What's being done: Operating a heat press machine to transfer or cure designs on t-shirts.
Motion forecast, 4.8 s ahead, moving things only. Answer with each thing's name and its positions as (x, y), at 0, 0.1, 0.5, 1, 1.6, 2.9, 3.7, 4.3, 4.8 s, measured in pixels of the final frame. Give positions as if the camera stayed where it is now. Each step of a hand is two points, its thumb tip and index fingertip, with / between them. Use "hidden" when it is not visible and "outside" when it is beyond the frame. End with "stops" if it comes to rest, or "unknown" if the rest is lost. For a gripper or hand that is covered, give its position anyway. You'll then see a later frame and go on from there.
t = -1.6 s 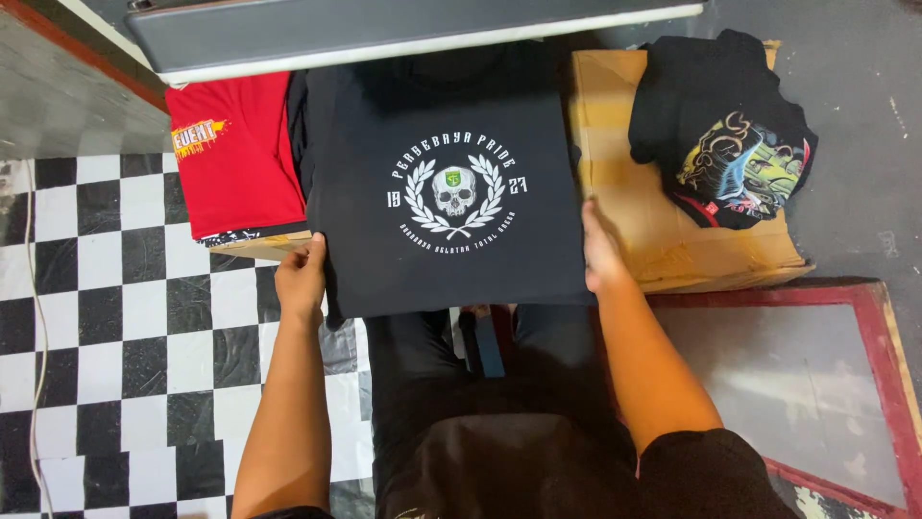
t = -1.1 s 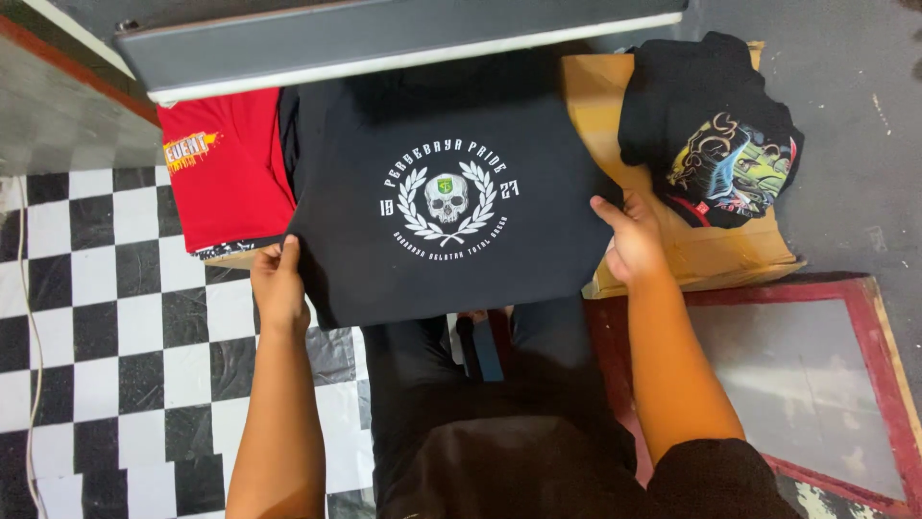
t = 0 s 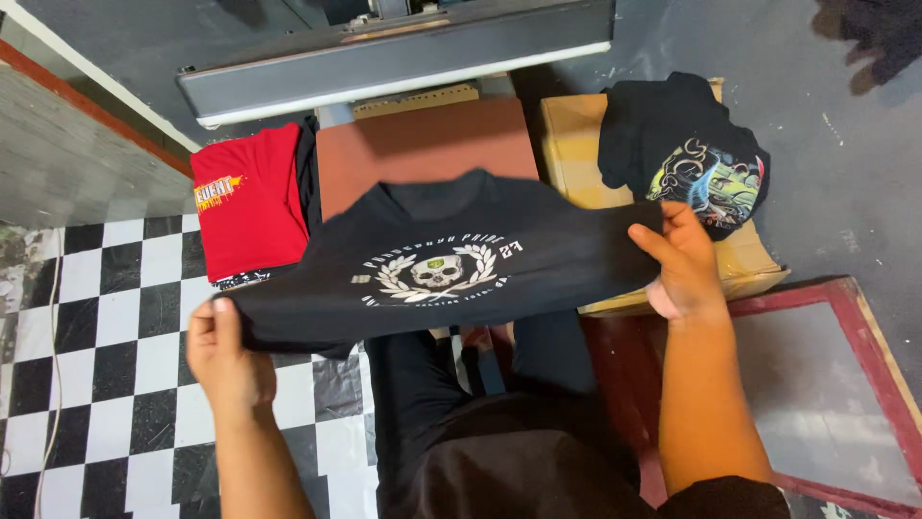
black t-shirt with white skull and laurel print: (438, 274) (437, 286) (439, 269) (432, 250) (433, 262) (448, 251) (411, 283) (256, 303) (201, 352)
left hand: (224, 304)/(228, 302) (205, 306)/(207, 303) (221, 273)/(215, 277) (227, 247)/(212, 239) (244, 217)/(236, 222) (413, 205)/(431, 186) (288, 330)/(244, 325) (134, 354)/(87, 355) (89, 409)/(33, 418)
right hand: (637, 234)/(649, 210) (644, 232)/(661, 208) (638, 215)/(655, 199) (643, 192)/(648, 175) (625, 171)/(630, 166) (464, 255)/(466, 237) (494, 224)/(486, 207) (339, 222)/(326, 212) (282, 266)/(266, 257)

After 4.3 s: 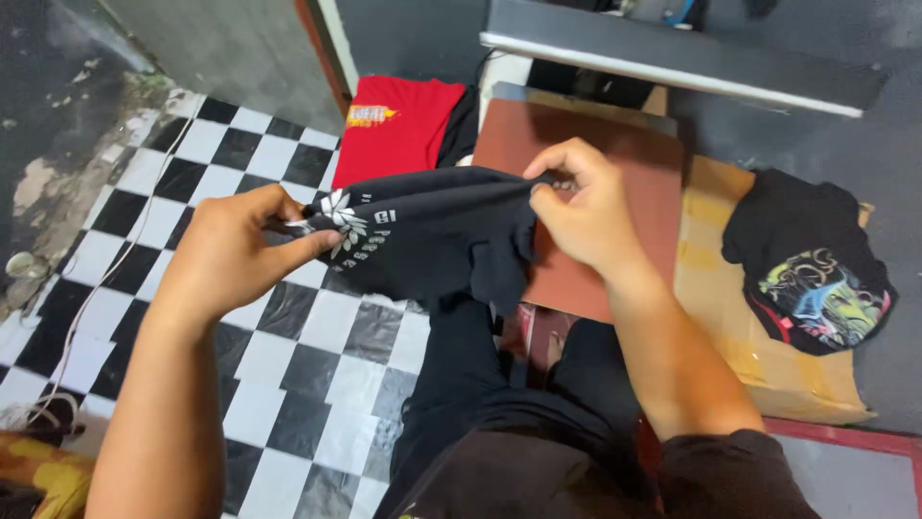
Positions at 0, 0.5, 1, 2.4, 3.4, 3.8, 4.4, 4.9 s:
black t-shirt with white skull and laurel print: (432, 231) (363, 256) (336, 241) (413, 124) stops
black Metallica t-shirt with colorful print: (807, 259) (807, 259) (807, 259) (807, 259) (807, 259) (807, 259) (797, 238) (745, 252)
left hand: (332, 234)/(294, 220) (262, 269)/(220, 258) (237, 278)/(227, 253) (346, 164)/(339, 150) (615, 266)/(613, 247) (676, 261)/(673, 246) (701, 266)/(701, 251) (791, 281)/(797, 260)
right hand: (540, 184)/(537, 170) (464, 206)/(455, 193) (428, 238)/(419, 226) (435, 172)/(434, 161) (650, 281)/(654, 266) (722, 247)/(740, 229) (804, 221)/(816, 216) (874, 293)/outside

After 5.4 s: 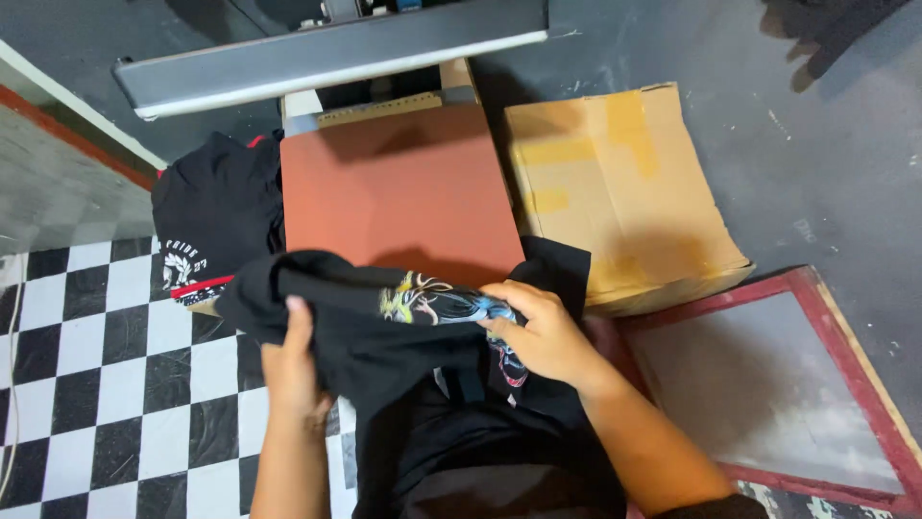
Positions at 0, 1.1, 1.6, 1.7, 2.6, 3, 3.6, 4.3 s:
black Metallica t-shirt with colorful print: (411, 320) (389, 292) (429, 294) (427, 287) (434, 273) (445, 287) (445, 290) (455, 279)
left hand: (300, 298)/(313, 282) (186, 281)/(198, 271) (430, 327)/(412, 296) (440, 326)/(411, 285) (396, 299)/(406, 295) (371, 294)/(381, 287) (432, 332)/(433, 317) (433, 321)/(438, 301)
right hand: (486, 324)/(479, 297) (504, 243)/(493, 238) (468, 247)/(454, 213) (469, 248)/(457, 198) (421, 376)/(428, 285) (489, 314)/(480, 293) (493, 302)/(482, 280) (496, 280)/(509, 244)

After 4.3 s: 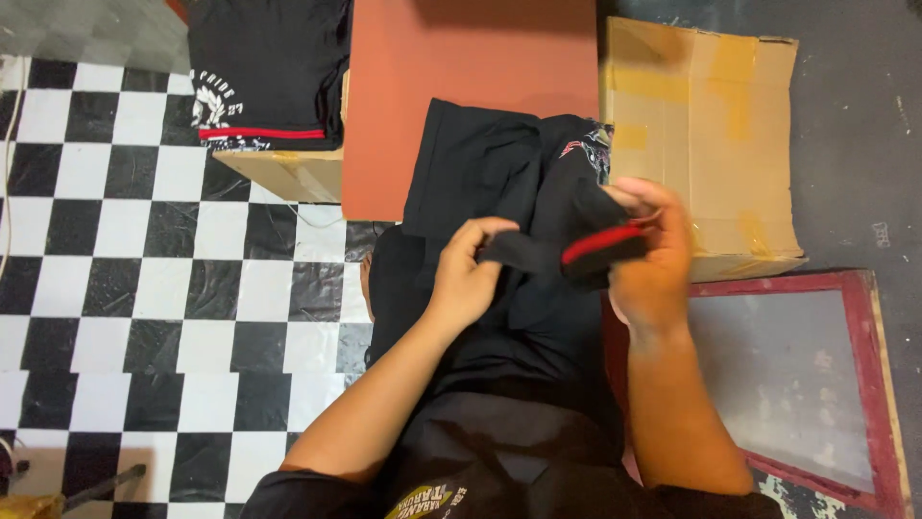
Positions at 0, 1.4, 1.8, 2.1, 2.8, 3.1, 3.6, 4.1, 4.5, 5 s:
black Metallica t-shirt with colorful print: (516, 209) (542, 230) (550, 209) (485, 200) (488, 207) (494, 195) (497, 199) (498, 199) (510, 187) (504, 188)
left hand: (501, 250)/(512, 229) (538, 280)/(523, 229) (514, 254)/(521, 222) (409, 203)/(419, 168) (374, 226)/(368, 187) (398, 239)/(395, 214) (381, 218)/(362, 192) (393, 225)/(375, 190) (451, 235)/(391, 173) (473, 245)/(379, 170)
right hand: (599, 222)/(626, 185) (607, 248)/(601, 199) (607, 195)/(624, 156) (546, 207)/(553, 179) (547, 243)/(559, 224) (556, 246)/(562, 228) (529, 271)/(536, 254) (517, 309)/(524, 295) (504, 277)/(517, 243) (508, 261)/(508, 249)

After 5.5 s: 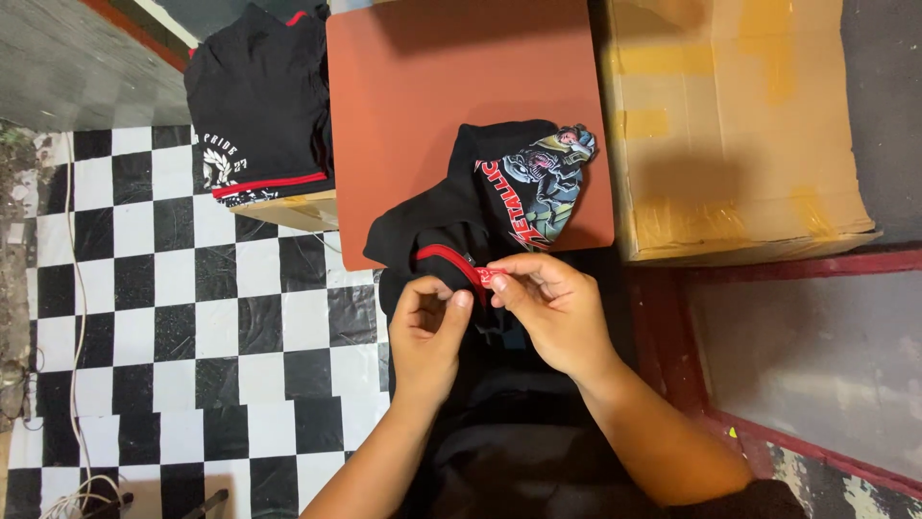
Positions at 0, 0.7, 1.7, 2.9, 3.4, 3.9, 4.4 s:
black Metallica t-shirt with colorful print: (483, 209) (480, 207) (480, 207) (479, 206) (470, 230) (449, 319) (462, 258)
left hand: (464, 295)/(447, 288) (458, 290)/(460, 282) (450, 287)/(461, 284) (474, 292)/(459, 277) (429, 283)/(427, 260) (384, 410)/(403, 310) (345, 246)/(357, 211)
right hand: (497, 283)/(492, 267) (500, 281)/(503, 269) (483, 295)/(488, 272) (504, 277)/(500, 279) (531, 238)/(523, 225) (463, 318)/(441, 280) (528, 209)/(531, 192)

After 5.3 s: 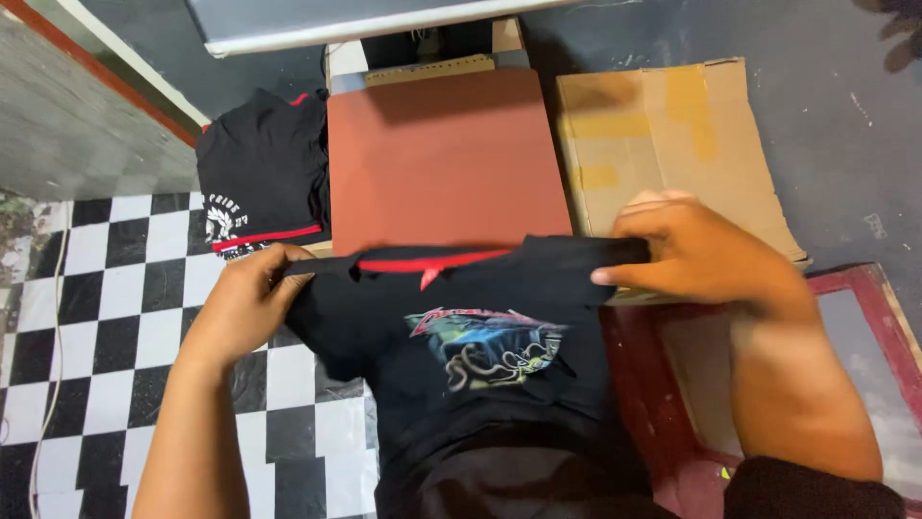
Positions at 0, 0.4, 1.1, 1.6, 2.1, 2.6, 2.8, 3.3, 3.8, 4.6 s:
black Metallica t-shirt with colorful print: (475, 343) (479, 283) (479, 289) (476, 277) (442, 228) (456, 187) (457, 183) (456, 190) (456, 205) (455, 198)
left hand: (305, 274)/(304, 259) (306, 166)/(284, 154) (345, 317)/(346, 323) (306, 287)/(310, 274) (236, 206)/(186, 143) (321, 198)/(310, 203) (358, 251)/(337, 238) (339, 257)/(316, 241) (346, 280)/(331, 290) (434, 230)/(415, 194)
right hand: (606, 286)/(614, 263) (585, 149)/(596, 126) (574, 263)/(581, 264) (591, 247)/(597, 239) (652, 158)/(646, 103) (570, 191)/(579, 178) (559, 237)/(568, 222) (577, 265)/(591, 246) (571, 288)/(593, 257) (492, 224)/(505, 186)

